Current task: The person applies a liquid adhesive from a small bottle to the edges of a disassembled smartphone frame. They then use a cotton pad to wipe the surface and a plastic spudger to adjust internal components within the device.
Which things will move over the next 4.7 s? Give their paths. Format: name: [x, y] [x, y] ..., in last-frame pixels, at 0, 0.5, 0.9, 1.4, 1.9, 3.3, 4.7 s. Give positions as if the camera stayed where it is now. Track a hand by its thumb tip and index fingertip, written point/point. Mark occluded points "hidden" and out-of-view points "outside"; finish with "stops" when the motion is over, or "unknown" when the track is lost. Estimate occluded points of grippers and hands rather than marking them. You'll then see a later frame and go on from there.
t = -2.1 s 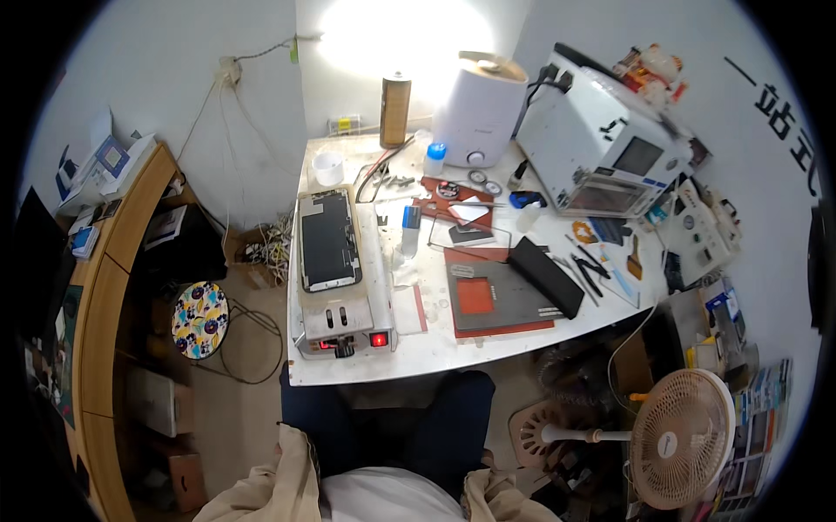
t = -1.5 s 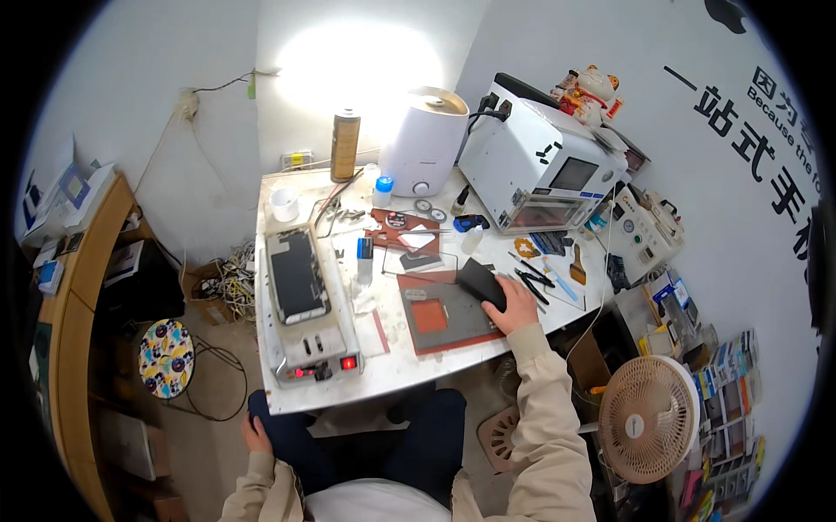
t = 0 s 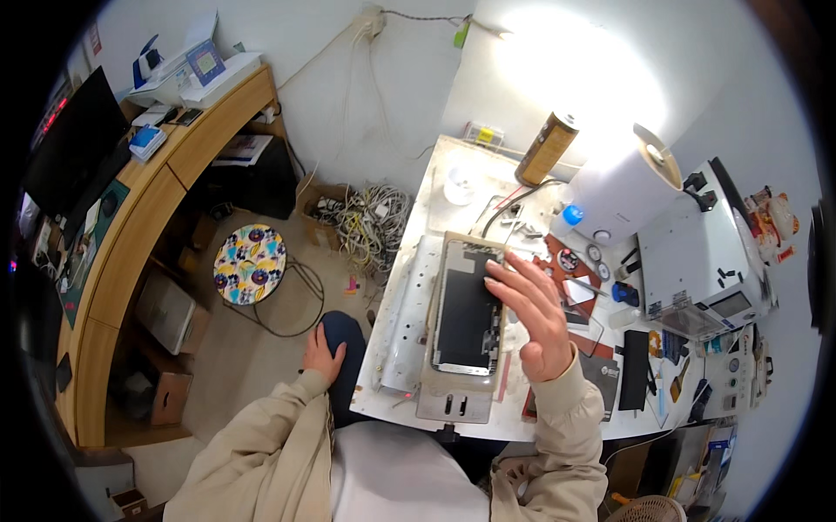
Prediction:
left hand: [343, 346]/[320, 324] [391, 414]/[389, 397] [398, 406]/[402, 399] [384, 400]/[387, 392] [378, 377]/[376, 361] [384, 390]/[385, 365] [382, 394]/[387, 364]
right hand: [528, 355]/[491, 282] [522, 441]/[539, 373] [434, 445]/[440, 430] [479, 445]/[480, 438] [538, 332]/[530, 308] [521, 316]/[507, 287] [521, 304]/[508, 275]

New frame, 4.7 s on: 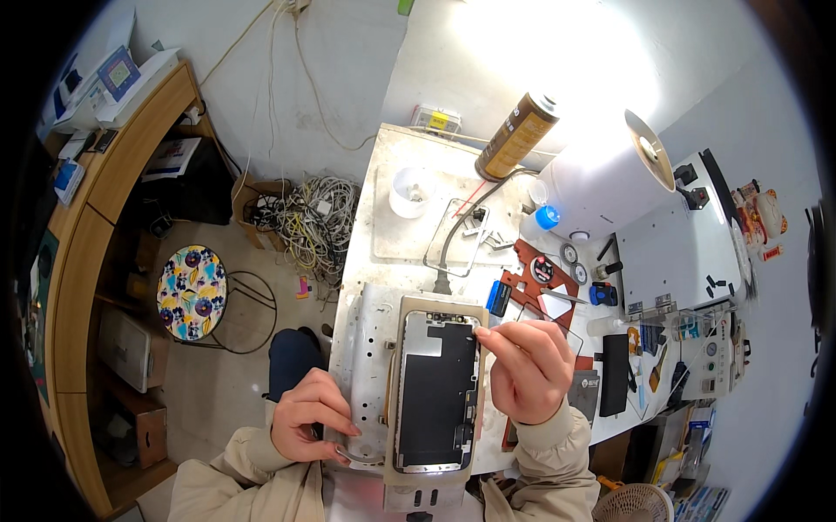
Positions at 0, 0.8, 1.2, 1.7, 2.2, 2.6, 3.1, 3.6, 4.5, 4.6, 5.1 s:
metal pry blade with blue and black handle: [495, 311] [495, 311] [495, 311] [495, 311] [495, 311] [495, 311] [495, 311] [495, 311] [495, 311] [495, 311] [500, 284]
left hand: [354, 465]/[353, 433] [422, 429]/[402, 331] [470, 377]/[430, 312] [467, 374]/[417, 317] [463, 376]/[411, 320] [410, 324]/[395, 280] [312, 340]/[374, 322] [312, 338]/[376, 319] [343, 337]/[380, 312] [340, 331]/[379, 308] [284, 365]/[286, 348]
right hand: [500, 354]/[484, 330] [514, 379]/[514, 369] [489, 409]/[493, 397] [466, 448]/[466, 430] [479, 441]/[482, 433] [482, 428]/[486, 412] [495, 392]/[493, 375] [496, 388]/[495, 370] [512, 369]/[513, 361] [509, 339]/[518, 334] [497, 287]/[512, 274]

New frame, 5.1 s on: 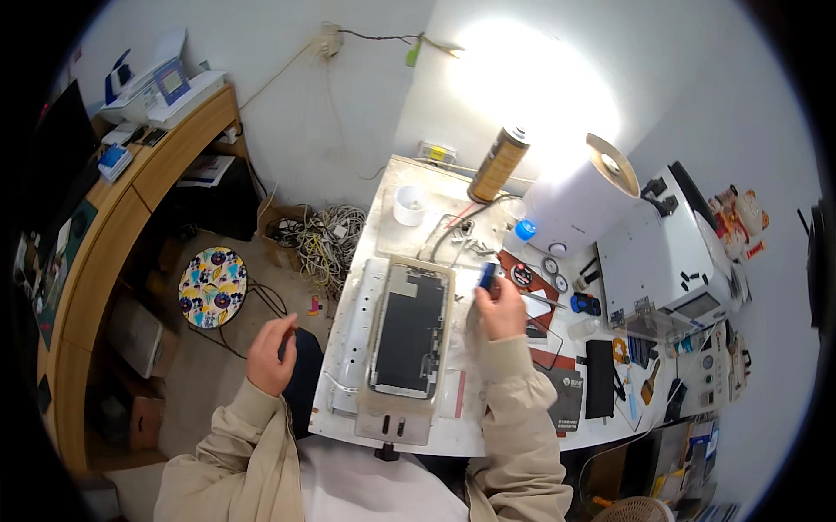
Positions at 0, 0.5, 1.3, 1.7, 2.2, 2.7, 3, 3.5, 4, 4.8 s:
metal pry blade with blue and black handle: [485, 286] [515, 301] [626, 362] [608, 352] [566, 328] [483, 293] [474, 292] [475, 314] [475, 340] [471, 381]
small translucent needle-tip squeeze bottle: [583, 329] [583, 329] [583, 329] [593, 340] [535, 311] [467, 283] [461, 283] [456, 304] [453, 324] [447, 357]
left hand: [292, 337]/[298, 321] [316, 361]/[312, 341] [314, 357]/[308, 336] stops
right hand: [483, 292]/[498, 283] [526, 303]/[542, 282] [633, 336]/[640, 330] [583, 340]/[605, 334] [524, 332]/[550, 288] [469, 308]/[469, 263] [467, 308]/[461, 262] [475, 324]/[458, 283] [490, 348]/[453, 303] [471, 374]/[449, 338]

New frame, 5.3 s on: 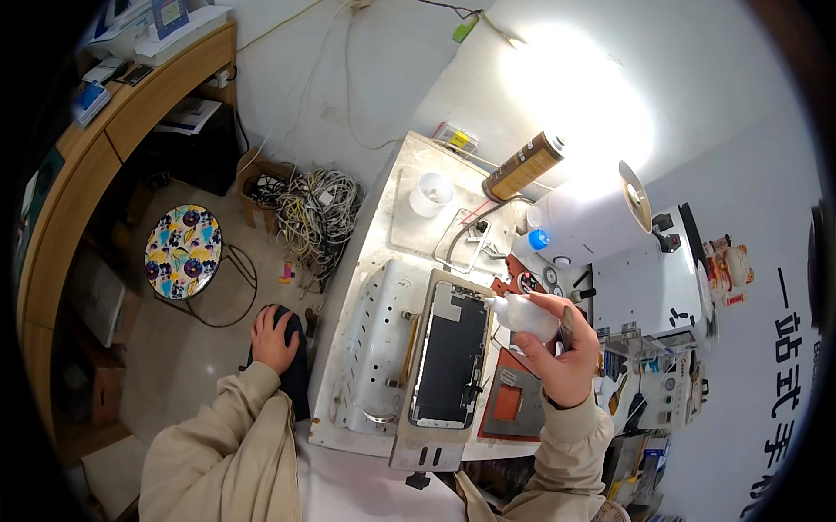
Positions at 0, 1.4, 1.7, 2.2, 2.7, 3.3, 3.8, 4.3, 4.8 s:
metal pry blade with blue and black handle: [567, 331] [549, 338] [550, 338] [555, 341] [557, 343] [554, 338] [559, 342] [561, 343] [549, 339]
small translucent needle-tip squeeze bottle: [525, 315] [509, 308] [510, 307] [519, 312] [521, 314] [516, 310] [523, 314] stops
right hand: [511, 341]/[532, 297] [506, 331]/[521, 288] [509, 331]/[523, 287] [510, 336]/[529, 292] [513, 337]/[532, 294] [511, 334]/[530, 289] [514, 338]/[534, 295] [516, 338]/[537, 295] [543, 335]/[537, 295]

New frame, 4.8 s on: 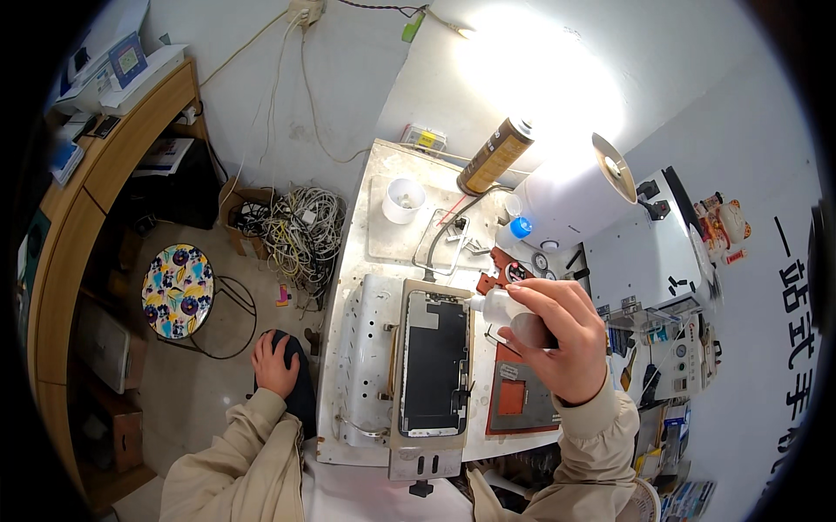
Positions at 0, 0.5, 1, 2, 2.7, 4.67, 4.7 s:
metal pry blade with blue and black handle: [537, 333] [554, 338] [548, 346] [537, 337] [529, 338] [550, 375] [550, 377]
small translucent needle-tip squeeze bottle: [506, 308] [518, 314] [513, 324] [502, 317] [493, 316] [519, 343] [519, 344]
right hand: [532, 328]/[517, 290] [511, 337]/[527, 292] [513, 344]/[525, 302] [505, 340]/[517, 296] [496, 341]/[506, 296] [548, 367]/[531, 324] [548, 368]/[530, 326]

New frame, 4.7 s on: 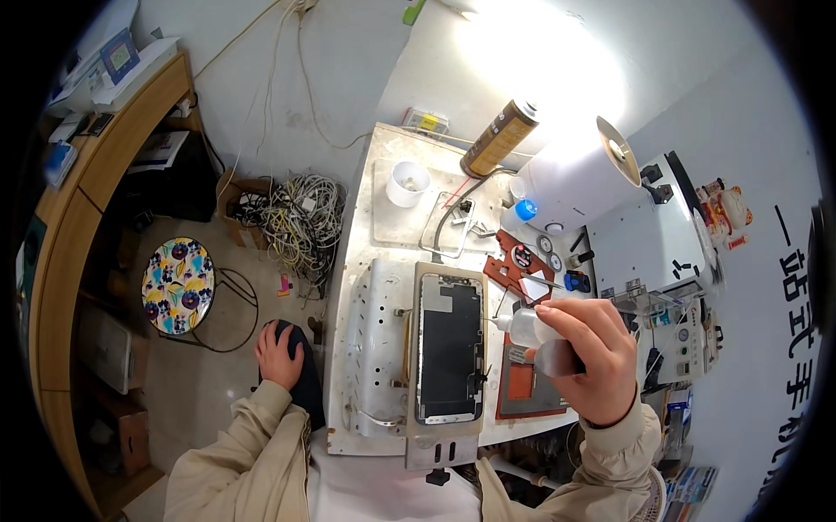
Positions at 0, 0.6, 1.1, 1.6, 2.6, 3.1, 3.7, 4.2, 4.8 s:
metal pry blade with blue and black handle: [563, 359] [562, 370] [562, 378] [571, 385] [576, 420] [555, 439] [545, 452] [544, 455] [546, 428]
small translucent needle-tip squeeze bottle: [532, 326] [531, 339] [532, 347] [540, 355] [542, 391] [528, 406] [528, 409] [527, 412] [528, 389]
right hand: [560, 351]/[544, 308] [562, 360]/[544, 321] [562, 370]/[544, 330] [565, 380]/[551, 338] [531, 412]/[555, 373] [531, 423]/[541, 390] [533, 424]/[538, 395] [534, 428]/[539, 399] [548, 406]/[545, 373]

